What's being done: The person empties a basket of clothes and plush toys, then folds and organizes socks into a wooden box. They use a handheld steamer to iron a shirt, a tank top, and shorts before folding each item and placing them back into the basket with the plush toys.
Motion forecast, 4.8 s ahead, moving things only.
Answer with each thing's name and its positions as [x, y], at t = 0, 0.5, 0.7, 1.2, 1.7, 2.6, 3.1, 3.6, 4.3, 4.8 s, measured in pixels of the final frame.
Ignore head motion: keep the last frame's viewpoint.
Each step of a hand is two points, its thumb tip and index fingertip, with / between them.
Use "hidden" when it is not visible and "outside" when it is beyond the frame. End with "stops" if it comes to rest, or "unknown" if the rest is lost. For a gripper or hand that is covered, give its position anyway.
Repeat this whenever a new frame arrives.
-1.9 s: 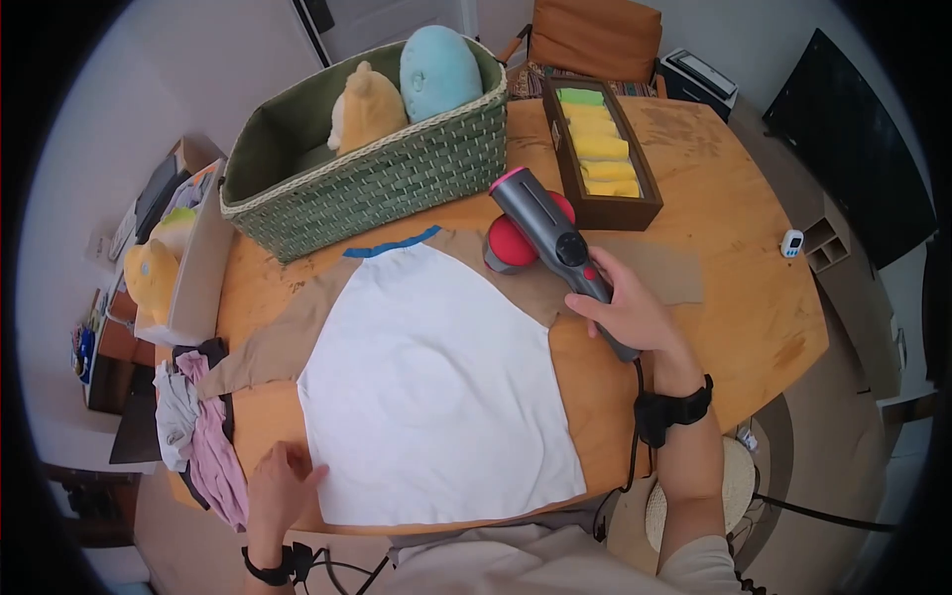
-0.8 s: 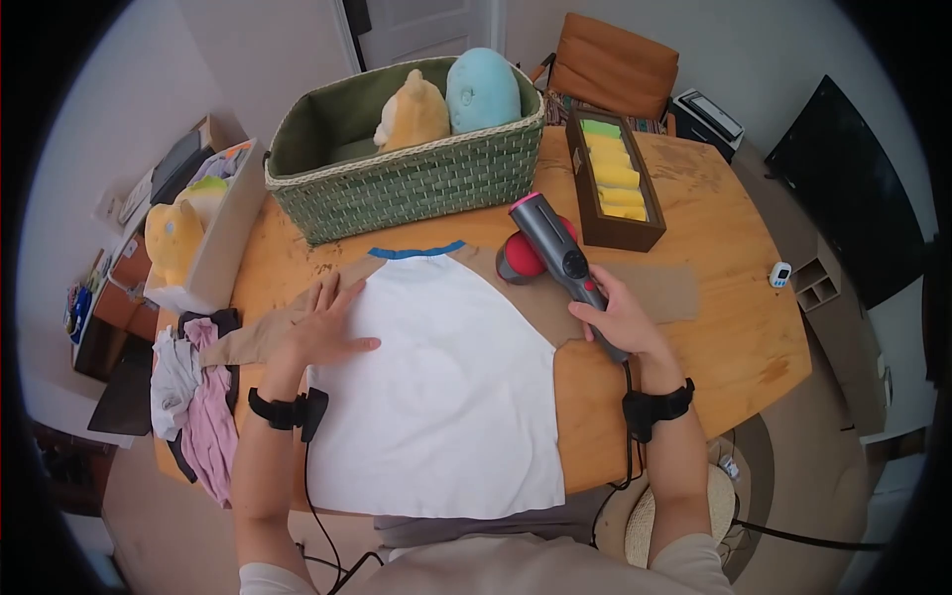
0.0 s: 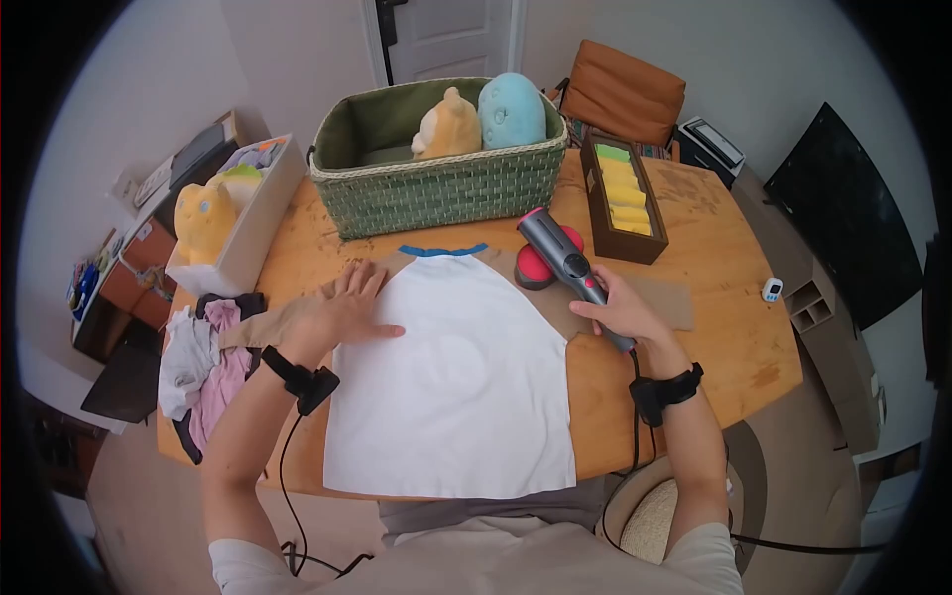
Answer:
gray and pink handheld steamer: [559, 253] [500, 273] [517, 275] [625, 290] [700, 305] [541, 325] [433, 325] [435, 337] [459, 333] [511, 334]
white shirt with tan sleeves: [449, 366] [449, 366] [449, 366] [449, 366] [449, 366] [449, 366] [449, 366] [468, 377] [505, 361] [528, 359]
left hand: [401, 338]/[380, 270] [414, 327]/[397, 257] [413, 327]/[398, 257] [412, 328]/[395, 256] [409, 330]/[396, 255] [407, 392]/[405, 367] [465, 390]/[464, 367] [461, 409]/[457, 382] [485, 409]/[481, 377] [524, 402]/[517, 380]
right hand: [573, 307]/[576, 277] [537, 317]/[527, 289] [560, 318]/[550, 289] [663, 327]/[649, 297] [727, 339]/[725, 327] [543, 397]/[545, 379] [455, 428]/[451, 375] [672, 298]/[691, 304] [676, 296]/[689, 282] [563, 307]/[561, 273]

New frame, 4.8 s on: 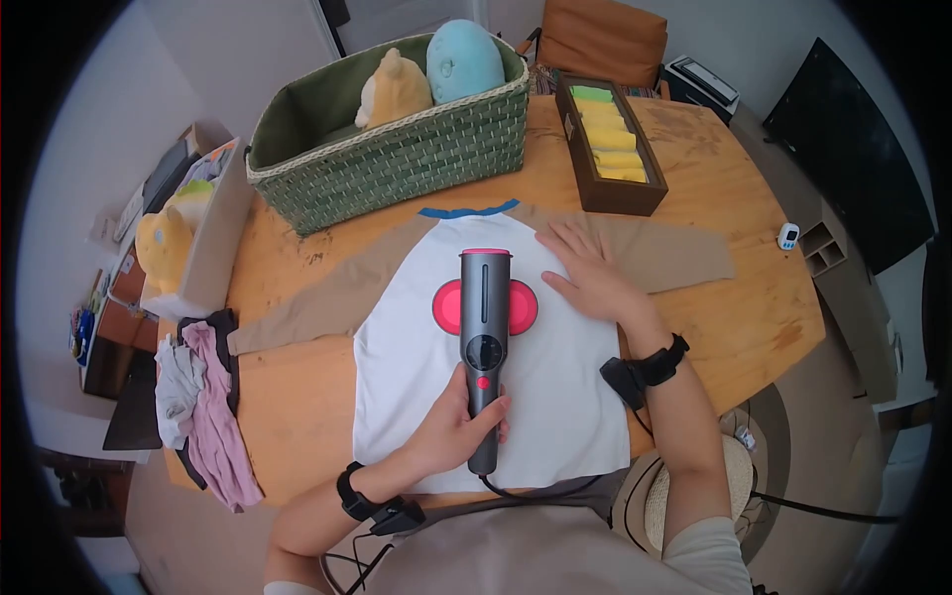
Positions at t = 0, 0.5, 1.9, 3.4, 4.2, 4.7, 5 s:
gray and pink handheld steamer: [485, 321] [475, 376] [460, 307] [371, 293] [428, 268] [484, 235] [477, 208]
white shirt with tan sleeves: [509, 350] [499, 332] [496, 350] [499, 337] [543, 332] stops
left hand: [508, 402]/[499, 374] [499, 458]/[492, 423] [488, 382]/[477, 364] [406, 357]/[402, 336] [455, 342]/[449, 318] [512, 292]/[499, 279] [504, 258]/[489, 256]
right hand: [550, 277]/[544, 238] [551, 280]/[544, 238] [535, 449]/[547, 437] [699, 264]/[727, 260] [716, 254]/[734, 232] [548, 422]/[547, 380] [550, 421]/[547, 379]

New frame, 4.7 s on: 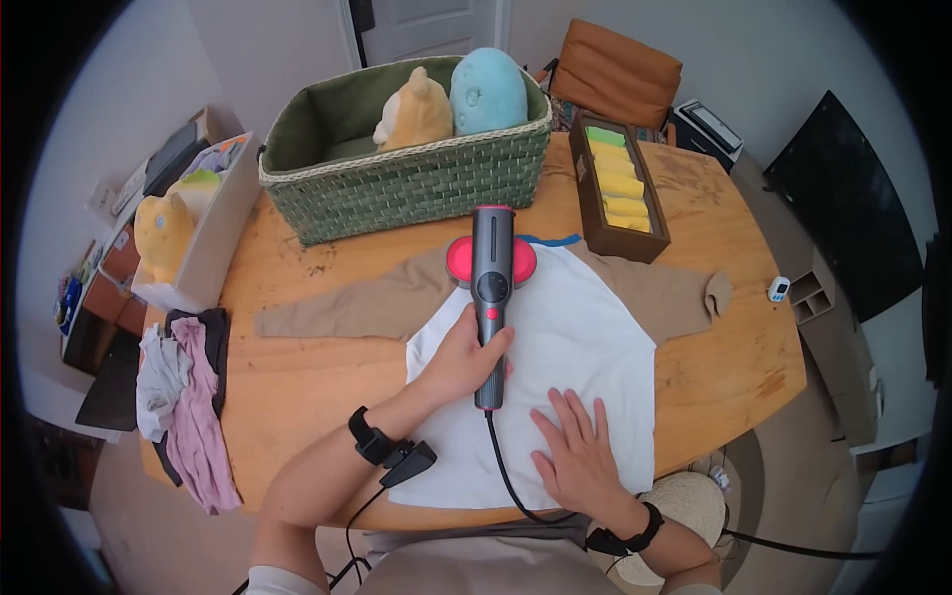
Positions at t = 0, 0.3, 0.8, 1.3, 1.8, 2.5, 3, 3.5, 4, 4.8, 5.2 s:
gray and pink handheld steamer: [492, 271] [487, 243] [479, 315] [454, 366] [457, 350] [403, 482] [406, 430] [458, 314] [486, 318] [489, 248] [506, 257]
white shirt with tan sleeves: [535, 364] [535, 364] [535, 364] [528, 360] [525, 344] [522, 350] [522, 350] [533, 347] [528, 376] [525, 368] [525, 368]
left hand: [515, 330]/[502, 315] [509, 295]/[494, 291] [493, 389]/[482, 368] [471, 455]/[464, 418] [476, 427]/[466, 400] [423, 554]/[414, 517] [436, 515]/[425, 475] [475, 402]/[470, 373] [501, 390]/[493, 371] [512, 299]/[500, 293] [531, 330]/[509, 314]
right hand: [537, 456]/[539, 416] [539, 456]/[539, 416] [551, 440]/[549, 408] [544, 284]/[547, 257] [527, 290]/[529, 249] [523, 288]/[529, 247] [540, 323]/[543, 280] [517, 505]/[518, 480] [522, 518]/[519, 513] [526, 458]/[531, 409] [544, 454]/[545, 412]

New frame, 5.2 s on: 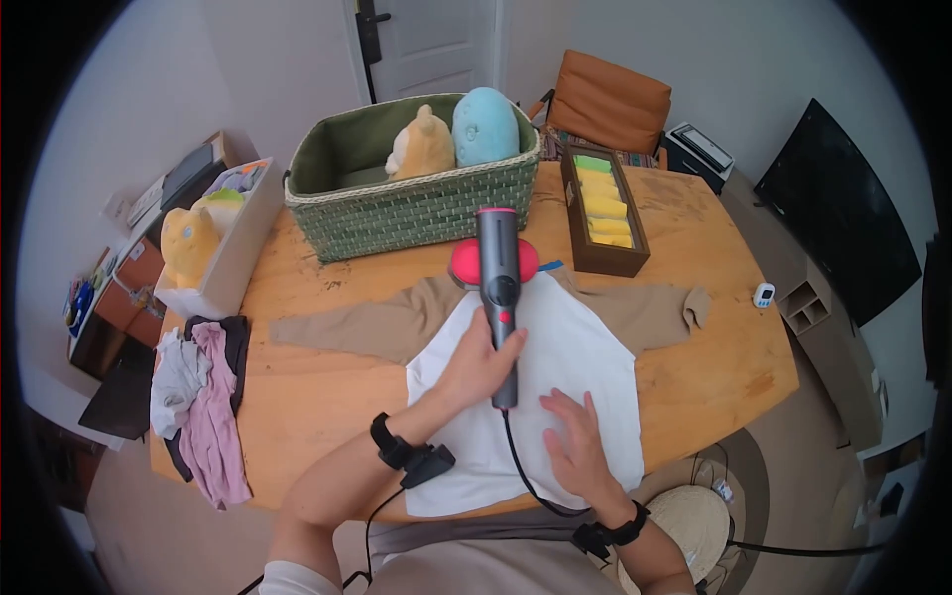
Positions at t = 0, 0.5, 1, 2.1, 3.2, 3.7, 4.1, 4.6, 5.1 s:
gray and pink handheld steamer: [500, 271] [619, 352] [605, 369] [600, 428] [620, 192] [435, 320] [381, 331] [292, 350] [274, 316]
white shirt with tan sleeves: [528, 378] [528, 378] [523, 385] [521, 382] [504, 391] stops
left hand: [522, 332]/[503, 320] [436, 386]/[430, 346] [298, 352]/[280, 337] [301, 335]/[296, 327] [451, 517]/[462, 495] [433, 474]/[452, 441] [432, 475]/[452, 442] [430, 466]/[454, 445] [431, 481]/[453, 446]
right hand: [537, 446]/[537, 408] [586, 442]/[610, 399] [580, 456]/[602, 410] [572, 493]/[582, 464] [651, 262]/[657, 208] [481, 332]/[471, 316] [422, 342]/[414, 329] [332, 352]/[321, 340] [320, 329]/[313, 311]

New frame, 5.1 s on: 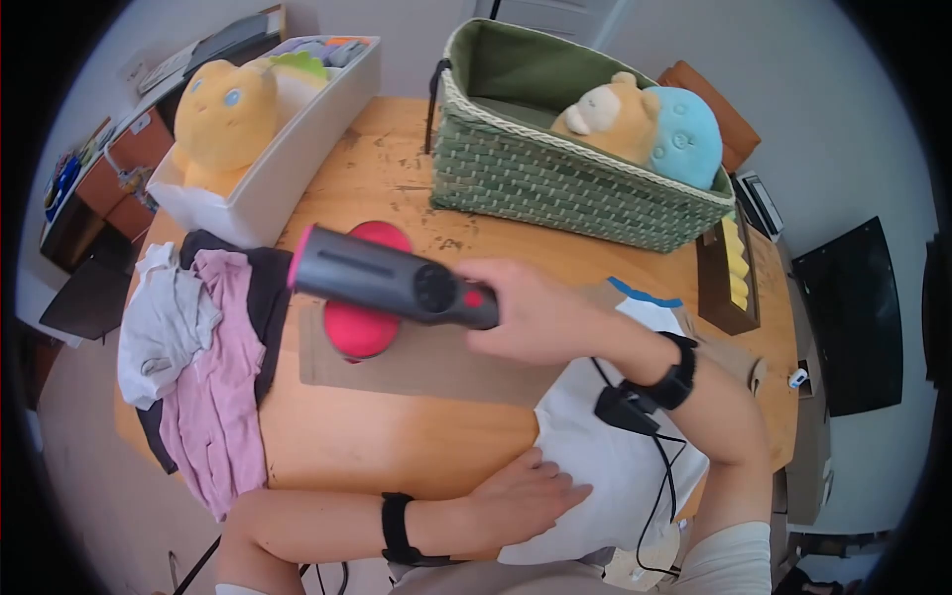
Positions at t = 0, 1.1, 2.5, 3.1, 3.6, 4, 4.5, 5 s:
gray and pink handheld steamer: [381, 284] [670, 303] [793, 382] [800, 393] [779, 432] [784, 427] [771, 435] [766, 441]
white shirt with tan sleeves: [613, 439] [613, 439] [613, 439] [613, 439] [613, 439] [613, 439] [617, 413] [615, 414]
left hand: [551, 523]/[584, 488] [554, 523]/[592, 485] [560, 521]/[594, 486] [560, 520]/[594, 485] [554, 506]/[570, 472] [354, 394]/[339, 371] [321, 351]/[292, 337] [324, 347]/[298, 343]
right hand: [474, 333]/[455, 295] [702, 348]/[685, 348] [780, 396]/[776, 405] [776, 409]/[773, 412] [742, 479]/[752, 458] [751, 462]/[761, 458] [755, 478]/[768, 468] [747, 465]/[770, 449]

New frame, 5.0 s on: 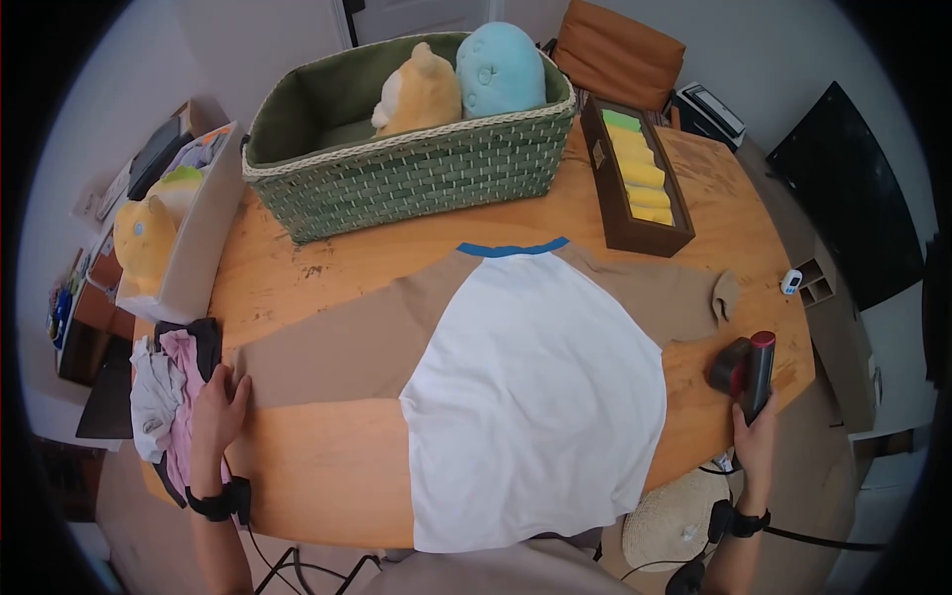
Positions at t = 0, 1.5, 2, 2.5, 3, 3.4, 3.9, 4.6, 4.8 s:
white shirt with tan sleeves: [528, 384] [455, 395] [460, 383] [471, 374] [448, 399] [448, 394] [449, 392] [444, 403] [443, 400]
left hand: [244, 381]/[230, 383] [493, 286]/[477, 296] [371, 384]/[363, 360] [326, 387]/[306, 345] [299, 356]/[298, 342] [308, 369]/[293, 356] [343, 467]/[317, 468] [340, 557]/[321, 559] [355, 553]/[335, 556]
right hand: [740, 406]/[766, 379] [609, 333]/[616, 315] [675, 283]/[676, 275] [654, 248]/[656, 237] [309, 331]/[316, 299] [479, 448]/[471, 421] [584, 478]/[599, 453] [597, 482]/[617, 467] [492, 547]/[501, 521]

